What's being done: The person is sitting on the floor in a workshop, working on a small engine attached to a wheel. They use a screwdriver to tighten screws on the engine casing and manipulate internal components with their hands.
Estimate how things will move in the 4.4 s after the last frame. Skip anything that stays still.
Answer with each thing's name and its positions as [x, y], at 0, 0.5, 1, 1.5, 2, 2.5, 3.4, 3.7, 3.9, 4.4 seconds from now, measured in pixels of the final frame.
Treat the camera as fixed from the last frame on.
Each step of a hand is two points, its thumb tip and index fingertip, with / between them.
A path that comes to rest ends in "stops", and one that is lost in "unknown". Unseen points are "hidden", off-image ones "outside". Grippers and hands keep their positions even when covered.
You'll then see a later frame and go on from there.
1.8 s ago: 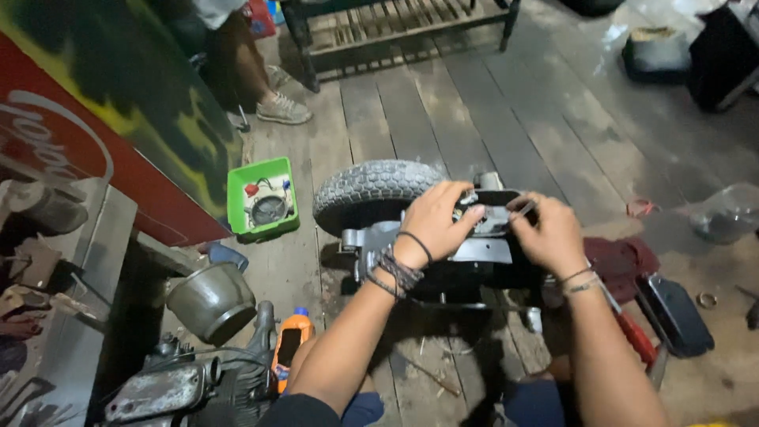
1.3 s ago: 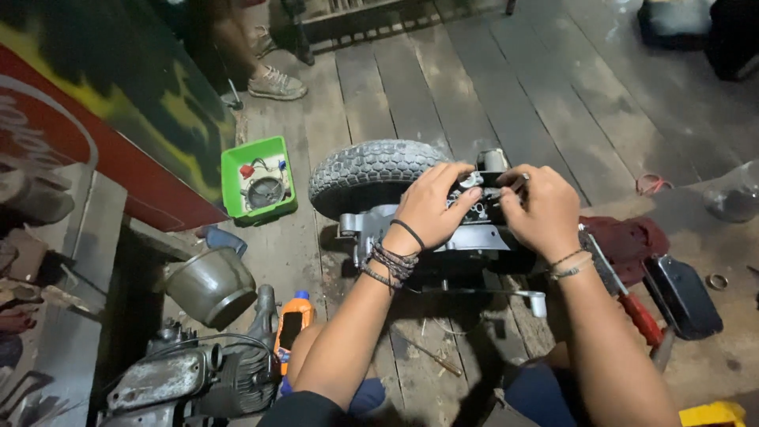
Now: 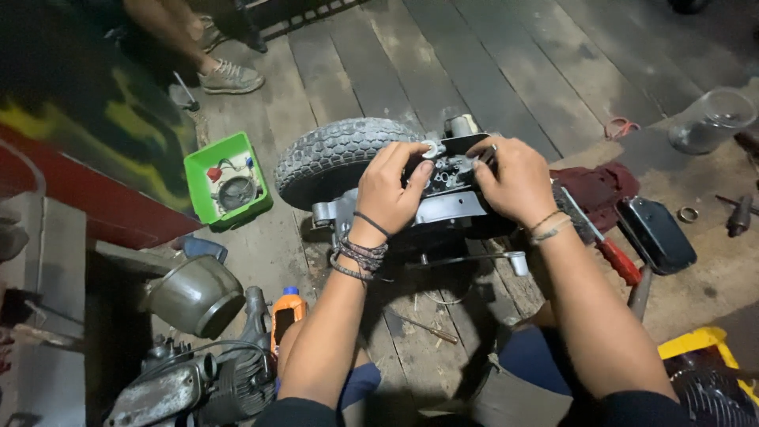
thin metal screwdriver-like tool: [486, 154] [526, 139] [546, 137] [462, 141] [553, 120] [531, 143] [569, 124] [494, 139] [518, 135] [504, 142]
left hand: [431, 164]/[428, 150] [460, 160]/[452, 135] [452, 164]/[448, 137] [433, 156]/[428, 132] [436, 158]/[428, 135] [435, 161]/[428, 138] [409, 151]/[407, 140] [414, 154]/[410, 144] stops
right hand: [477, 165]/[473, 152] [506, 147]/[506, 137] [548, 133]/[546, 122] [477, 157]/[474, 136] [536, 120]/[539, 110] [507, 147]/[517, 143] [552, 124]/[563, 119] [491, 143]/[496, 139] [508, 133]/[517, 135] [493, 143]/[495, 139]

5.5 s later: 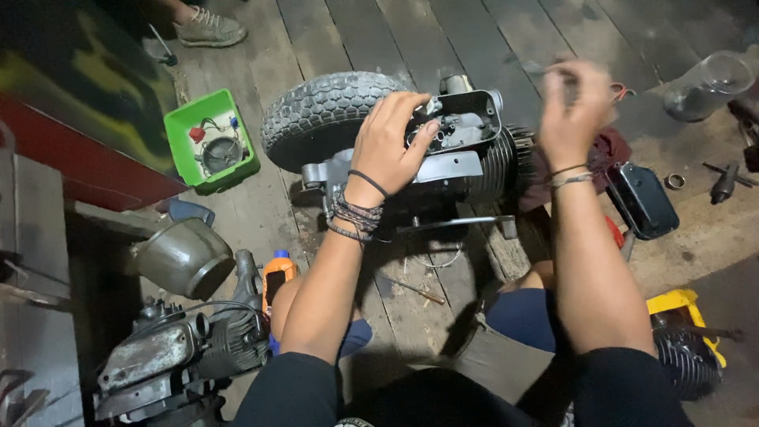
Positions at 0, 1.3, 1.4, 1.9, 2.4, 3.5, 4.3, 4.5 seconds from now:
thin metal screwdriver-like tool: [551, 70] [561, 74] [542, 89] [500, 104] [531, 108] [554, 100] [516, 98] [563, 87]
left hand: [432, 122]/[429, 99] [354, 95]/[356, 77] [348, 93]/[350, 74] [366, 99]/[366, 80] [408, 112]/[409, 93] [416, 119]/[421, 103] [408, 112]/[414, 100] [408, 110]/[416, 96]
right hand: [555, 73]/[553, 68] [566, 69]/[566, 66] [533, 86]/[533, 84] [489, 103]/[490, 103] [519, 108]/[524, 108] [562, 90]/[569, 93] [504, 93]/[507, 88] [573, 80]/[583, 81]

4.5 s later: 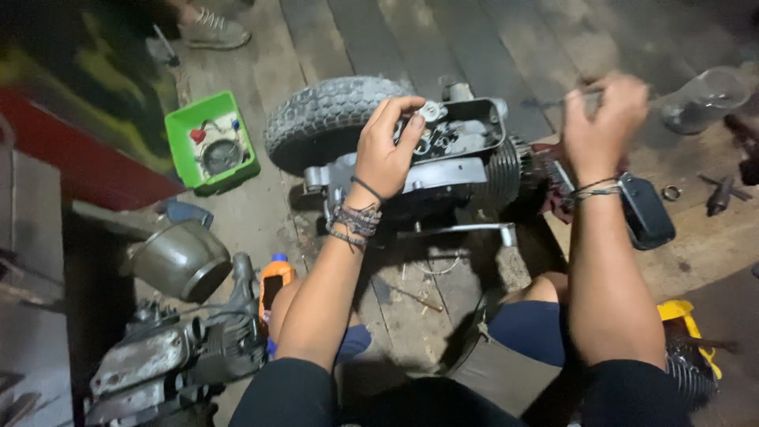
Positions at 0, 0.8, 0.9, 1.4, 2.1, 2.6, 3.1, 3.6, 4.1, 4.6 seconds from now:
thin metal screwdriver-like tool: [567, 98] [525, 121] [529, 113] [530, 113] [513, 116] [536, 116] [569, 89] [531, 108] [522, 111] [521, 97]
left hand: [417, 117]/[425, 104] [426, 122]/[425, 108] [425, 124]/[424, 109] [427, 126]/[423, 108] [431, 126]/[427, 109] [430, 126]/[428, 112] [421, 120]/[423, 108] [416, 119]/[424, 107] [421, 120]/[425, 109] [431, 122]/[426, 106]
right hand: [577, 92]/[586, 94] [506, 121]/[509, 119] [516, 112]/[519, 109] [522, 115]/[530, 112] [519, 112]/[525, 122] [548, 121]/[556, 129] [579, 98]/[590, 116] [529, 107]/[540, 110] [511, 109]/[526, 117] [531, 104]/[540, 92]

